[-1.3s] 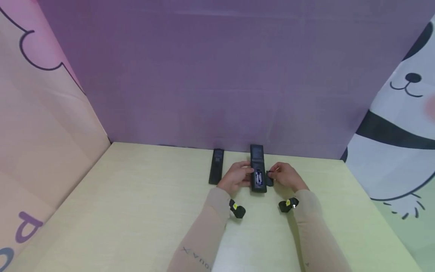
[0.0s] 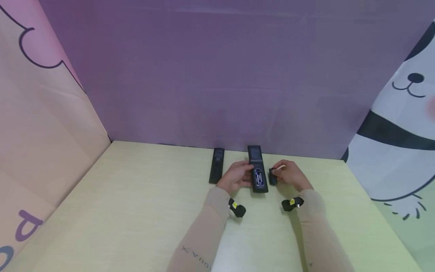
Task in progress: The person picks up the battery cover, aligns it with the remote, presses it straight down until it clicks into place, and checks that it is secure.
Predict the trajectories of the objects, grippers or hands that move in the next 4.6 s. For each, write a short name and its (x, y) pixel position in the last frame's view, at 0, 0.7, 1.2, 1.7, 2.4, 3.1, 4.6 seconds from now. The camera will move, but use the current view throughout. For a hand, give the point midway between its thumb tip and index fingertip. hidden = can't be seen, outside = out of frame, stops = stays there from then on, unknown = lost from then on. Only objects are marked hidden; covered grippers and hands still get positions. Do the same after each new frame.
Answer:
black battery cover: (273, 177) (276, 169) (276, 166) (275, 165) (273, 165) (269, 168) (261, 176)
right hand: (273, 171) (278, 164) (279, 160) (279, 159) (278, 157) (274, 161) (267, 169)

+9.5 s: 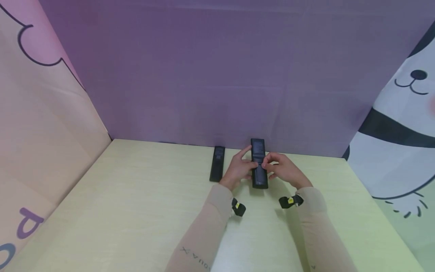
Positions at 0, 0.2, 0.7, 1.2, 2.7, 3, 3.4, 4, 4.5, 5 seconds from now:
left hand: (256, 154) (256, 155) (256, 155) (255, 155) (253, 165) (254, 167) stops

